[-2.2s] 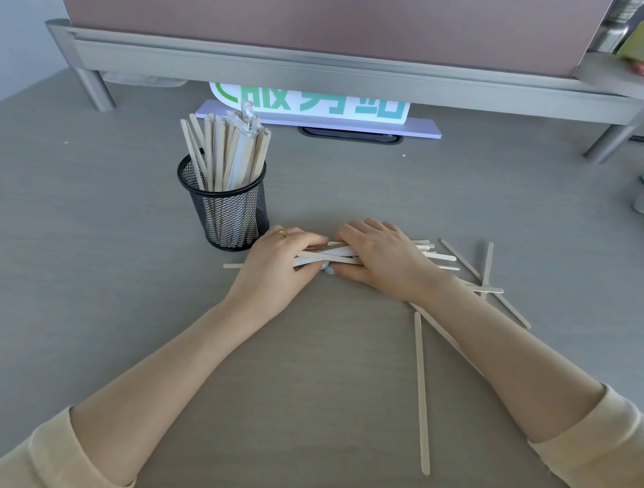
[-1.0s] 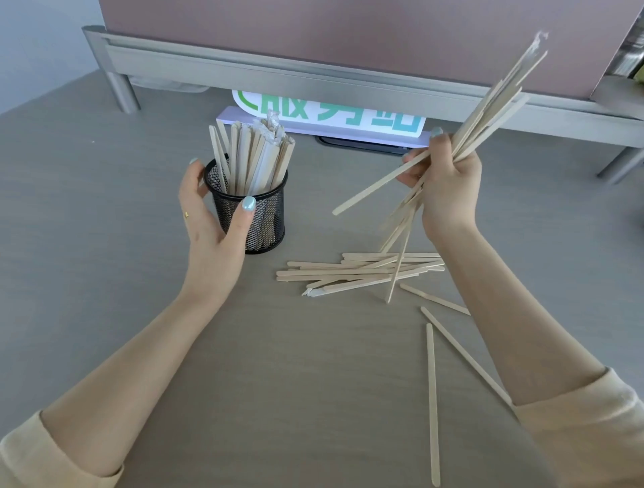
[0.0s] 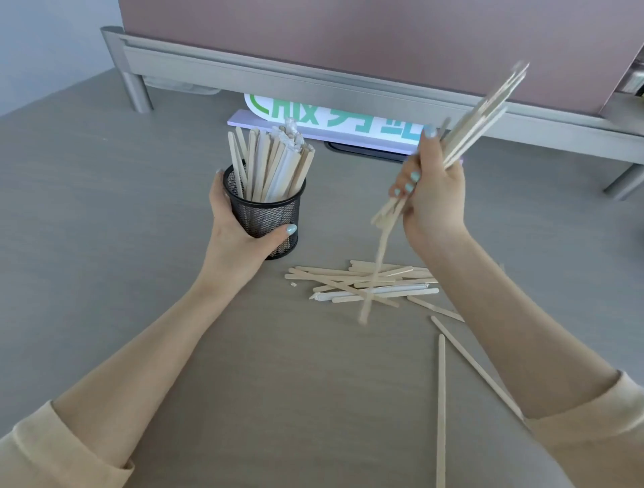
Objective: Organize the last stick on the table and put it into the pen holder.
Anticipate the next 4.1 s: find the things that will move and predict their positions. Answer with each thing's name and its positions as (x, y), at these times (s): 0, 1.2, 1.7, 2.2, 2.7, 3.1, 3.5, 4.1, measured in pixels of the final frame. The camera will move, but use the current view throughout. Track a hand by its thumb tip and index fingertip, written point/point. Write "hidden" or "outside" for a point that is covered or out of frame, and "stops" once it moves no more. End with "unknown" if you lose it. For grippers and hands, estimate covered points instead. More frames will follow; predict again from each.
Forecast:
black mesh pen holder: (266, 213) (269, 215) (270, 216) (270, 216) (281, 220) stops
bundle of wooden sticks: (448, 151) (304, 78) (281, 152) hidden hidden hidden hidden hidden
second bundle of wooden sticks: (362, 283) (362, 283) (362, 283) (362, 283) (362, 283) (382, 283) (385, 289) (365, 285)
single wooden stir stick: (478, 368) (478, 368) (478, 368) (478, 368) (478, 368) (478, 368) (418, 327) hidden
single wooden stir stick: (439, 310) (439, 310) (439, 310) (439, 310) (439, 310) (461, 320) hidden hidden
left hand: (289, 225)/(226, 168) (296, 228)/(229, 167) (294, 228)/(227, 168) (294, 228)/(234, 170) (330, 249)/(314, 186) (381, 308)/(357, 242) (401, 307)/(382, 257) (363, 293)/(360, 255)
right hand: (420, 129)/(426, 159) (279, 44)/(295, 88) (265, 70)/(269, 83) (255, 119)/(249, 96) (411, 223)/(421, 190) (448, 313)/(480, 267) (380, 330)/(416, 254) (379, 353)/(391, 271)

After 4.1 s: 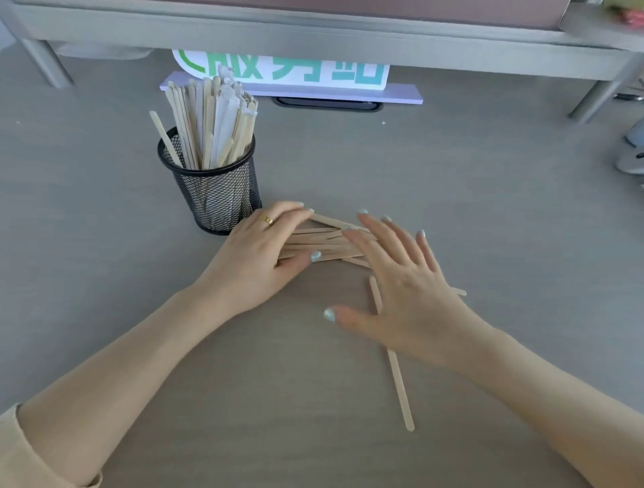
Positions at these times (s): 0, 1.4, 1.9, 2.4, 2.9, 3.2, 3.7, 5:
second bundle of wooden sticks: (320, 244) (346, 250) (333, 244) (328, 246) (329, 242) (326, 237) (319, 237) (314, 243)
left hand: (314, 251)/(312, 212) (333, 272)/(327, 205) (324, 257)/(312, 209) (314, 255)/(315, 226) (312, 249)/(308, 225) (306, 246)/(304, 219) (306, 247)/(291, 229) (294, 245)/(290, 240)
right hand: (326, 308)/(339, 224) (355, 286)/(359, 201) (345, 269)/(347, 206) (335, 255)/(337, 230) (339, 250)/(332, 237) (337, 245)/(330, 230) (328, 236)/(338, 234) (320, 244)/(324, 236)

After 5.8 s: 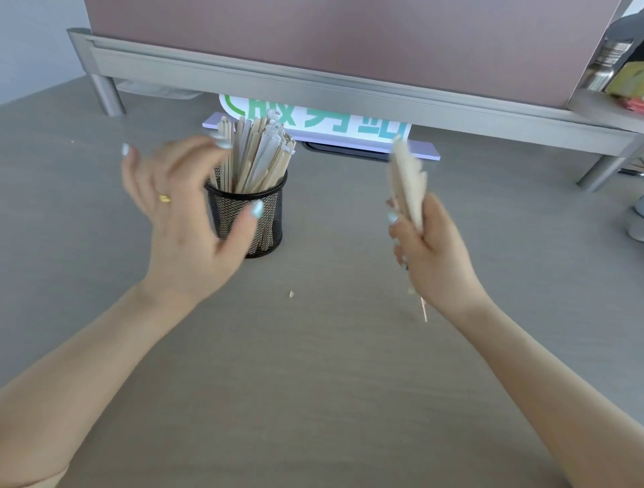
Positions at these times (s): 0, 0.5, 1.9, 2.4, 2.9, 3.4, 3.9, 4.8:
black mesh pen holder: (248, 210) (246, 210) (269, 222) (268, 223) (275, 220) (333, 216) (338, 224) (431, 173)
second bundle of wooden sticks: (412, 216) (424, 225) (294, 150) (286, 178) hidden hidden hidden hidden
left hand: (257, 195)/(225, 148) (266, 226)/(221, 157) (289, 236)/(252, 185) (290, 236)/(248, 179) (292, 245)/(259, 181) (289, 260)/(279, 199) (322, 273)/(311, 219) (416, 202)/(412, 173)
right hand: (391, 212)/(392, 219) (395, 195)/(406, 210) (255, 119)/(268, 114) (266, 95)/(273, 104) (256, 254)/(289, 204) (313, 205)/(347, 183) (334, 267)/(350, 213) (432, 208)/(445, 176)

